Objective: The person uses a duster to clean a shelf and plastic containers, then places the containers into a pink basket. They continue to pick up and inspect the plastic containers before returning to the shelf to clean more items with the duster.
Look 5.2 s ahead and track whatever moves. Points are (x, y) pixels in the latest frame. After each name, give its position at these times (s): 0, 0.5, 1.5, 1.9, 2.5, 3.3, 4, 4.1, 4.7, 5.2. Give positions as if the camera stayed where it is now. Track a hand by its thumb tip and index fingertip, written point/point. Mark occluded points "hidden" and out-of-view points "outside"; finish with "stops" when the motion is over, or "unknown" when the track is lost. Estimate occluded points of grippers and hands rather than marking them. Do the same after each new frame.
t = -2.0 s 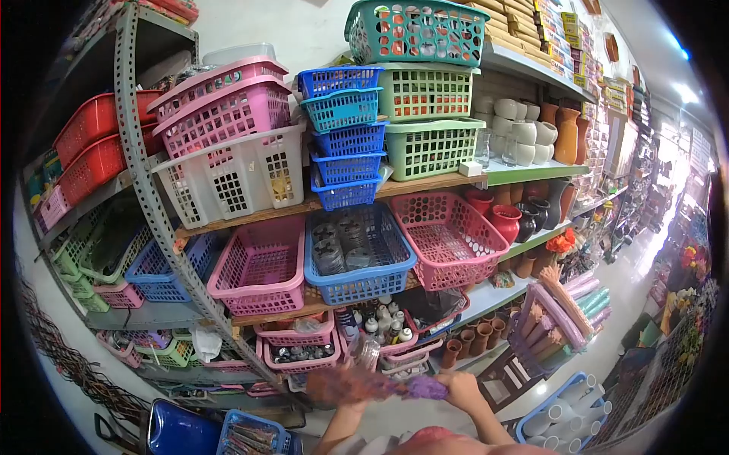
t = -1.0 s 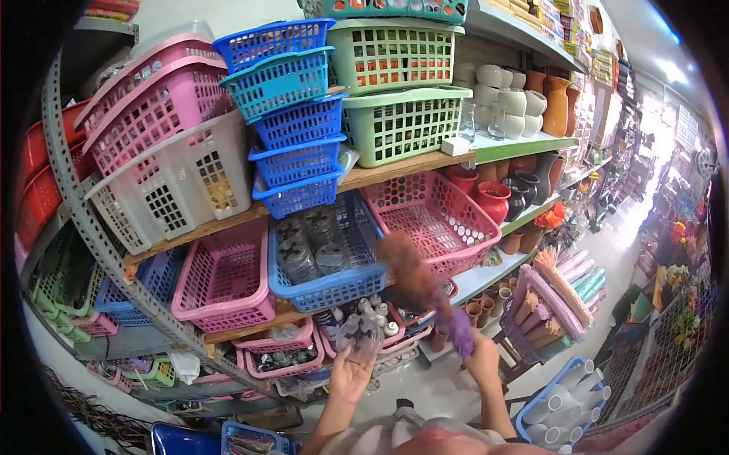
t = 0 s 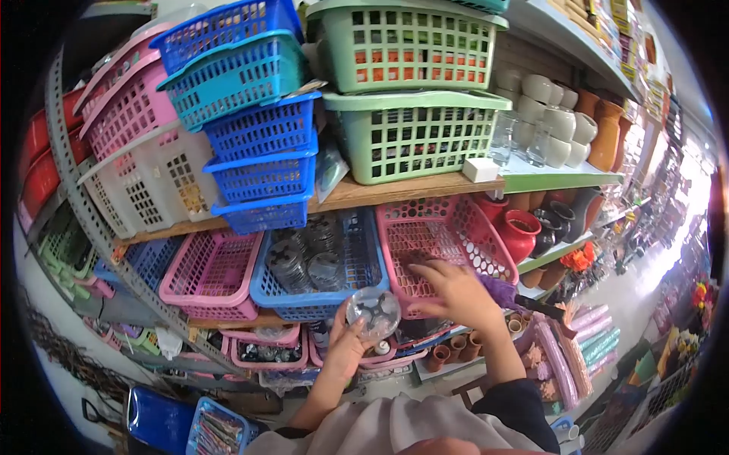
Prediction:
clear round plastic container: (372, 313) (317, 251) (321, 260) stops
left hand: (361, 318)/(356, 298) (308, 262)/(291, 243) (306, 269)/(307, 255) (317, 301)/(317, 285) outside/(464, 454) unknown
right hand: (421, 313)/(424, 265) (325, 277)/(326, 233) (329, 282)/(340, 244) (350, 312)/(362, 287) outside unknown

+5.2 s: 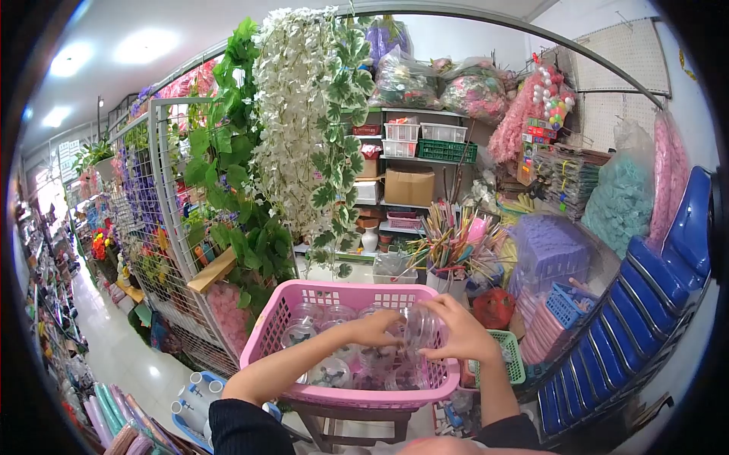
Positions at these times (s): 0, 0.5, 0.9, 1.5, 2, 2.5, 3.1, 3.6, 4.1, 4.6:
clear round plastic container: (419, 330) (340, 365) outside hidden hidden hidden hidden hidden hidden hidden
left hand: (397, 344)/(403, 323) (302, 365)/(316, 353) outside unknown
right hand: (423, 359)/(422, 310) (344, 402)/(359, 340) outside unknown

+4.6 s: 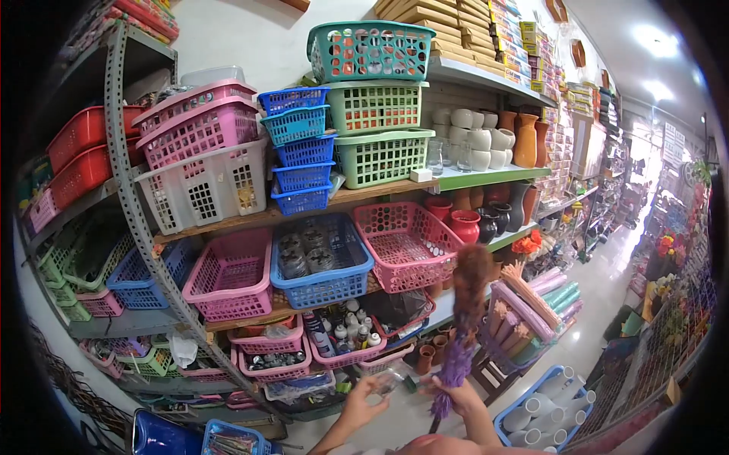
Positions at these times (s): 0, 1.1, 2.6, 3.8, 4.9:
brown and purple duster: (465, 332) (409, 358) (406, 351) (380, 358) (359, 367)
clear round plastic container: (385, 382) (377, 368) (353, 364) (330, 359) hidden
left hand: (384, 398)/(378, 387) (369, 378)/(367, 357) (358, 374)/(350, 357) (339, 366)/(331, 353) (320, 348)/(327, 339)
right hand: (434, 378)/(434, 377) (440, 398)/(447, 394) (435, 414)/(436, 392) (418, 415)/(415, 393) (418, 382)/(409, 362)

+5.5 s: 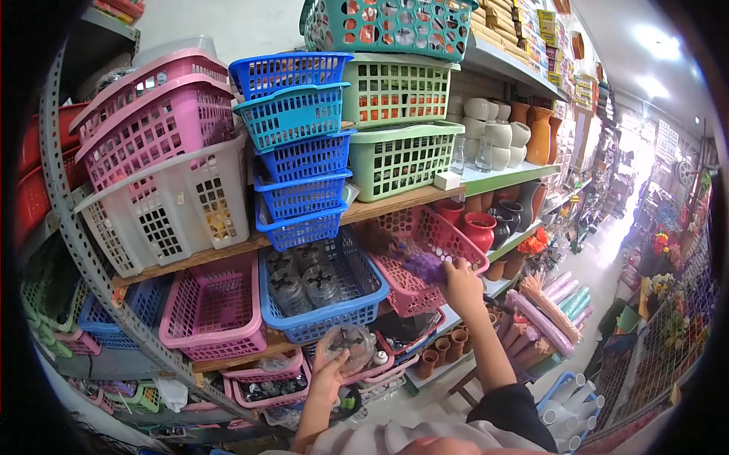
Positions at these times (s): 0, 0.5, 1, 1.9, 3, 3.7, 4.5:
brown and purple duster: (412, 257) (427, 276) stops
clear round plastic container: (346, 348) (332, 333) (322, 279) (322, 273) hidden hidden hidden
left hand: (346, 350)/(333, 330) (331, 334)/(321, 315) (316, 289)/(310, 260) (313, 284)/(308, 264) outside unknown
right hand: (444, 286)/(450, 269) (403, 278)/(416, 257) (322, 260)/(321, 265) (319, 287)/(325, 260) outside unknown

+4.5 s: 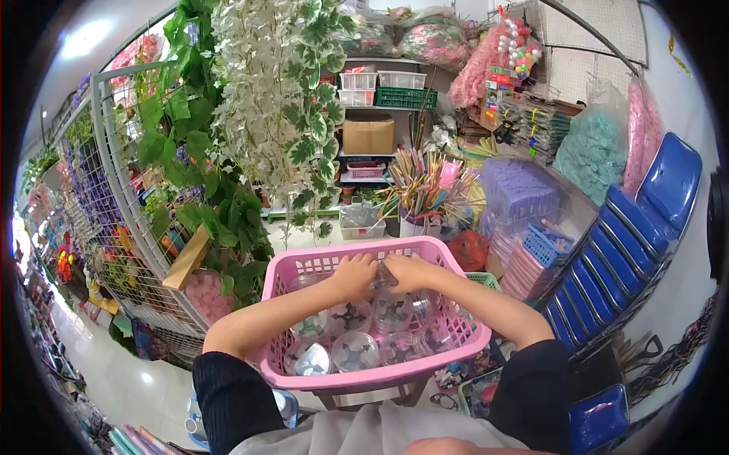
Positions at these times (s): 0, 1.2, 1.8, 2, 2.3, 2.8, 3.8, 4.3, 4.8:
clear round plastic container: (382, 276) (385, 313) outside outside hidden hidden hidden hidden hidden
left hand: (372, 295)/(373, 268) (393, 344)/(377, 292) outside outside unknown
right hand: (392, 293)/(387, 264) (419, 330)/(396, 315) outside outside unknown

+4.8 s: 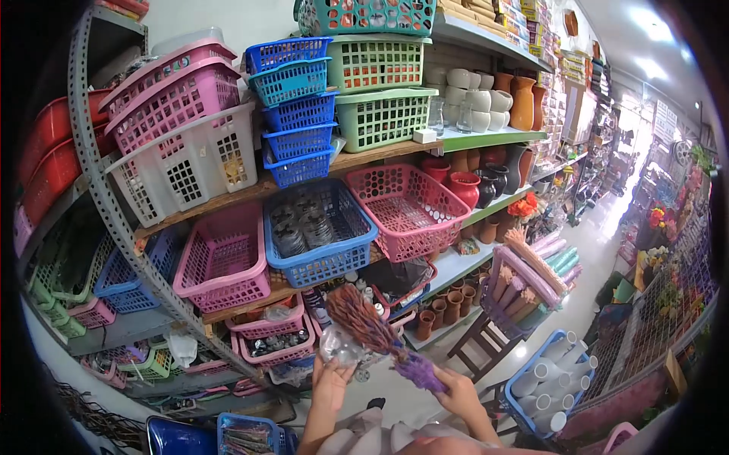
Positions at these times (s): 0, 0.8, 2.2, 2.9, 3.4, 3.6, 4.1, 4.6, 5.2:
brown and purple duster: (390, 344) (360, 372) (411, 261) (348, 322) (348, 323) (358, 289) (344, 300) (353, 296) (346, 304)
clear round plastic container: (344, 346) (339, 342) (348, 317) (328, 304) (322, 300) (324, 302) (316, 307) (316, 300) hidden
left hand: (333, 360)/(327, 343) (328, 365)/(322, 348) (338, 327)/(344, 311) (314, 316)/(317, 303) (317, 318)/(313, 300) (324, 319)/(317, 301) (322, 309)/(315, 296) (314, 304)/(309, 293) (300, 299)/(310, 292)
right hand: (433, 395)/(427, 374) (429, 401)/(419, 380) (399, 313)/(423, 291) (399, 356)/(391, 333) (401, 353)/(394, 332) (394, 346)/(391, 321) (391, 352)/(378, 325) (392, 351)/(388, 324) (394, 347)/(388, 321)

